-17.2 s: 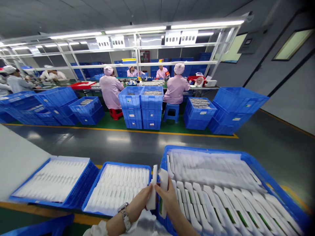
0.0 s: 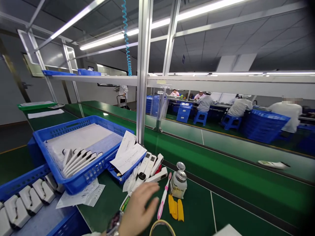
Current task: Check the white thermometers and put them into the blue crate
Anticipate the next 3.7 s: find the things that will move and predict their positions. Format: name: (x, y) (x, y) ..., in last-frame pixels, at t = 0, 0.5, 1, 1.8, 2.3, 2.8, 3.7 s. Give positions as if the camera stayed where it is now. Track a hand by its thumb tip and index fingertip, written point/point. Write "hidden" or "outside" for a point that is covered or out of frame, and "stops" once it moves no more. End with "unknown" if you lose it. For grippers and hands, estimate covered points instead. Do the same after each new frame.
white thermometer with display and yellow sticker: (137, 184) (131, 185) outside outside outside outside outside
left hand: (155, 199)/(160, 187) (126, 194)/(128, 188) outside outside/(173, 235) outside outside outside/(170, 235)

